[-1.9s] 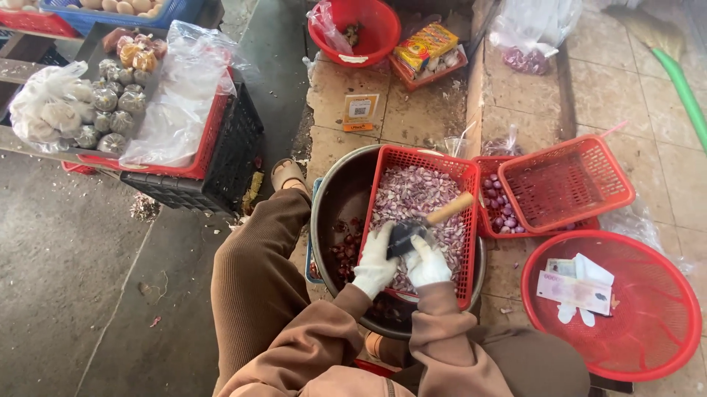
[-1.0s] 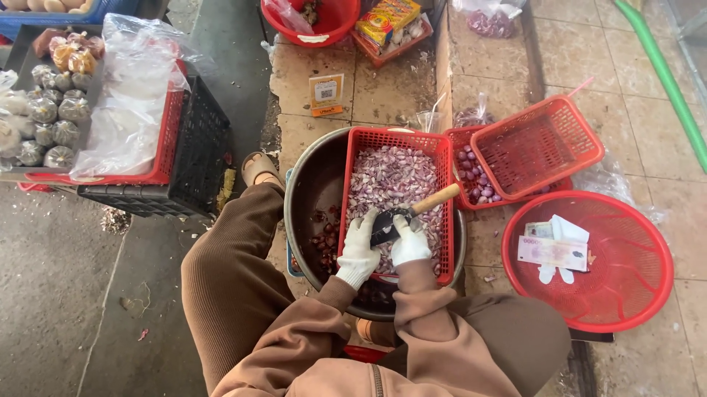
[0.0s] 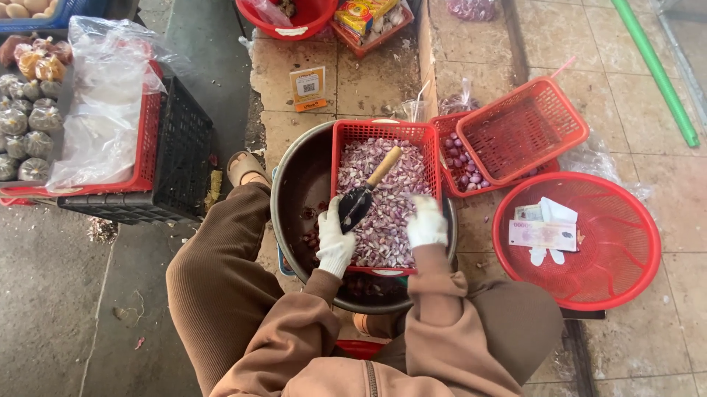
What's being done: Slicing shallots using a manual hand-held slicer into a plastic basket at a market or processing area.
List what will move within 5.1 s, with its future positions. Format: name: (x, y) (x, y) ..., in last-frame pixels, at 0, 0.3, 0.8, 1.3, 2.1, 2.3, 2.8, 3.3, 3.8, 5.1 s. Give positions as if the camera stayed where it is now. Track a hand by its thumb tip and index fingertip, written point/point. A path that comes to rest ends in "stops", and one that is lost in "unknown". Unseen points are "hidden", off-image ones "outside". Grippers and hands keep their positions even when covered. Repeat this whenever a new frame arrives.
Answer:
black hand-held slicer with wooden handle: (367, 189) (364, 186) (396, 202) (393, 201) (386, 199) (368, 192) (368, 189) (389, 201) (385, 200) (367, 188)
left hand: (346, 223)/(337, 196) (346, 224)/(336, 197) (377, 234)/(373, 207) (363, 239)/(361, 207) (362, 231)/(352, 203) (345, 229)/(338, 199) (349, 228)/(339, 199) (356, 238)/(357, 203) (355, 239)/(352, 204) (350, 228)/(337, 198)
right hand: (408, 218)/(407, 198) (414, 208)/(410, 197) (392, 220)/(393, 205) (381, 205)/(386, 203) (365, 208)/(376, 217) (376, 229)/(376, 213) (401, 197)/(411, 173) (381, 202)/(384, 200) (368, 210)/(379, 218) (390, 207)/(391, 189)

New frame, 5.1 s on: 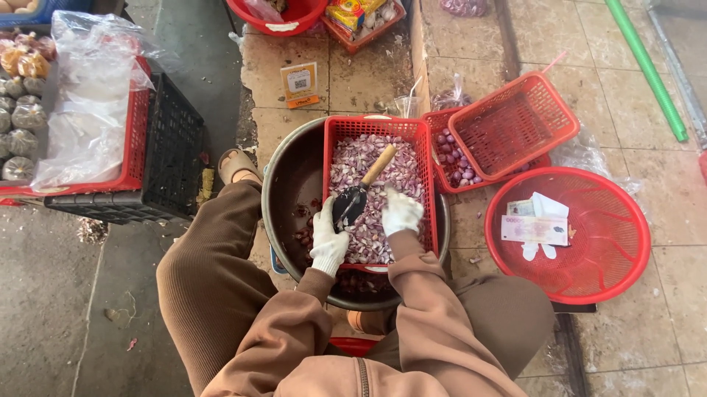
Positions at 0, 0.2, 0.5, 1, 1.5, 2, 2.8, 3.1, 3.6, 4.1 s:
black hand-held slicer with wooden handle: (362, 186) (373, 191) (385, 199) (384, 197) (383, 198) (381, 199) (362, 185) (386, 195) stops
left hand: (346, 227)/(332, 197) (360, 226)/(349, 196) (355, 233)/(352, 202) (353, 231)/(352, 202) (354, 231)/(353, 202) (350, 234)/(350, 204) (338, 224)/(331, 194) (369, 236)/(362, 199) (352, 236)/(349, 204) (354, 232)/(349, 203)
right hand: (386, 206)/(387, 187) (373, 201)/(385, 181) (371, 205)/(376, 207) (372, 203)/(372, 209) (379, 206)/(380, 201) (369, 205)/(371, 213) (390, 217)/(382, 208) (384, 213)/(385, 200) (368, 208)/(368, 211) (365, 203)/(365, 208)

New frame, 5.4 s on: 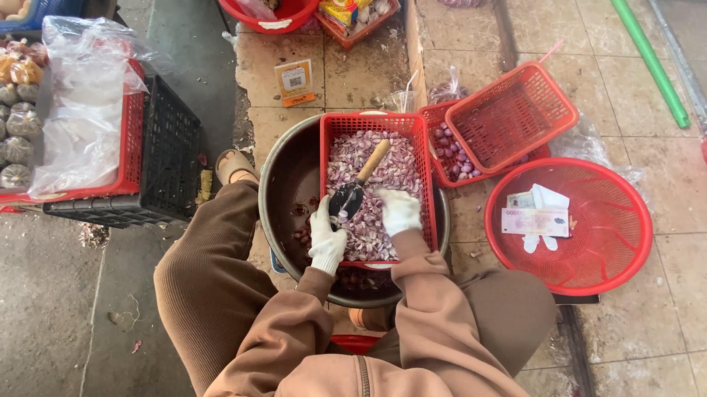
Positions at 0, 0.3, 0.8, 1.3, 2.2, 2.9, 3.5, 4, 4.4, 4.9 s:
black hand-held slicer with wooden handle: (359, 182) (358, 183) (380, 194) (377, 196) (378, 196) (367, 188) (368, 186) (368, 187) (368, 186) (387, 192)
left hand: (338, 229)/(328, 197) (340, 226)/(328, 196) (348, 235)/(346, 200) (348, 233)/(344, 202) (348, 229)/(344, 200) (347, 220)/(335, 198) (344, 231)/(336, 197) (345, 233)/(337, 198) (346, 232)/(337, 199) (358, 236)/(353, 200)
right hand: (389, 205)/(377, 196) (385, 197)/(384, 184) (365, 198)/(370, 201) (362, 197)/(369, 205) (364, 201)/(372, 212) (415, 203)/(415, 197) (419, 195)/(417, 176) (409, 197)/(412, 180) (404, 195)/(409, 172) (376, 204)/(379, 196)

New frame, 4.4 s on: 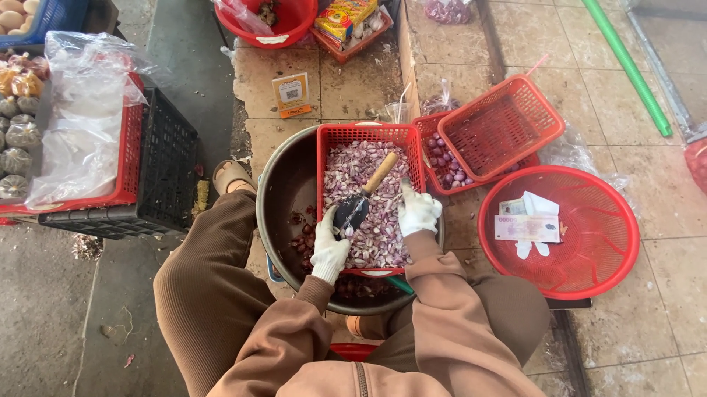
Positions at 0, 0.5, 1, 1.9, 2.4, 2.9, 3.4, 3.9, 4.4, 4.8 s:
black hand-held slicer with wooden handle: (365, 194) (383, 200) (387, 204) (382, 204) (366, 195) (384, 205) (369, 198) (360, 192) (390, 206) (387, 208)
left hand: (344, 240)/(334, 207) (355, 243)/(350, 208) (354, 243)/(352, 210) (352, 241)/(350, 209) (346, 238)/(337, 208) (353, 244)/(353, 211) (346, 237)/(336, 207) (339, 238)/(329, 206) (367, 242)/(362, 209) (354, 243)/(352, 210)
right hand: (400, 203)/(405, 180) (373, 211)/(376, 203) (371, 211)/(379, 210) (375, 211)/(380, 211) (365, 227)/(371, 209) (396, 208)/(383, 210) (359, 234)/(375, 207) (408, 205)/(402, 185) (374, 214)/(380, 214) (374, 211)/(376, 226)

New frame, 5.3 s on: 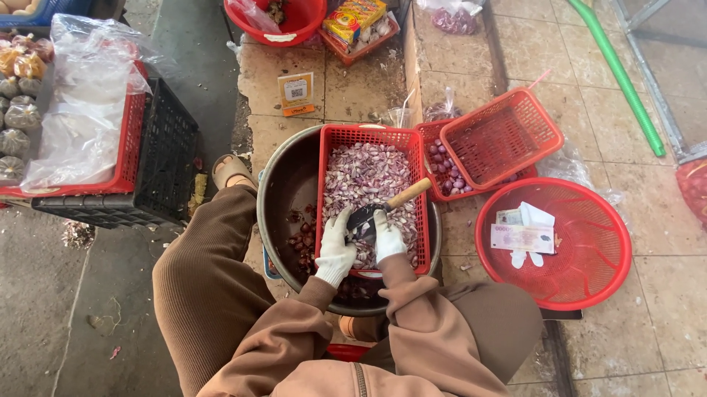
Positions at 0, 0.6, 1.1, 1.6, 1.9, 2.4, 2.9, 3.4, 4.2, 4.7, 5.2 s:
black hand-held slicer with wooden handle: (386, 207) (360, 193) (383, 202) (387, 206) (384, 205) (383, 204) (385, 207) (383, 204) (364, 188) (379, 204) (374, 202)
left hand: (350, 238)/(350, 207) (338, 230)/(325, 204) (366, 243)/(356, 207) (350, 243)/(353, 210) (347, 241)/(350, 208) (348, 236)/(350, 209) (349, 243)/(350, 209) (350, 242)/(348, 208) (341, 227)/(330, 200) (346, 235)/(344, 207) (343, 236)/(341, 206)
right hand: (371, 210)/(378, 229) (401, 209)/(399, 204) (376, 215)/(377, 205) (374, 205)/(380, 206) (380, 212)/(374, 224) (369, 223)/(375, 213) (381, 212)/(372, 223) (372, 204)/(377, 223) (402, 188)/(411, 165) (367, 211)/(374, 205) (360, 212)/(361, 220)

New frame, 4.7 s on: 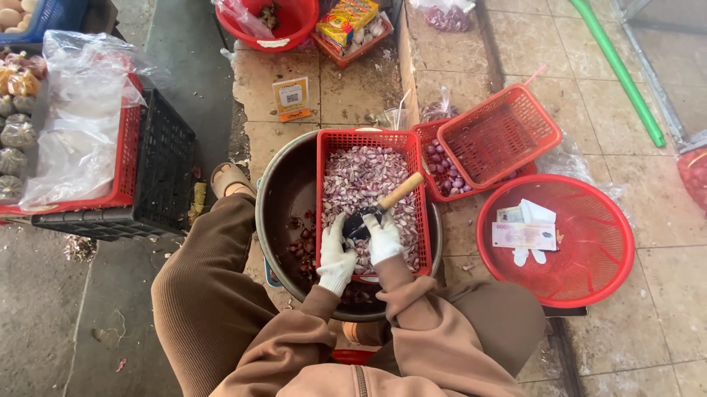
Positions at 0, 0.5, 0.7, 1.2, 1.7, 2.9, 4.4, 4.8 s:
black hand-held slicer with wooden handle: (379, 208) (374, 207) (363, 202) (359, 196) (377, 207) (383, 206) (367, 194) (367, 196)
left hand: (347, 241)/(344, 214) (345, 242)/(342, 212) (336, 239)/(329, 209) (334, 240)/(325, 208) (351, 240)/(345, 216) (353, 246)/(349, 213) (341, 242)/(332, 206) (342, 238)/(333, 207)
right hand: (367, 216)/(374, 209) (361, 218)/(363, 224) (358, 243)/(365, 225) (383, 198)/(385, 215) (377, 211)/(374, 209) (367, 209)/(381, 209) (395, 230)/(391, 219) (384, 216)/(387, 215)

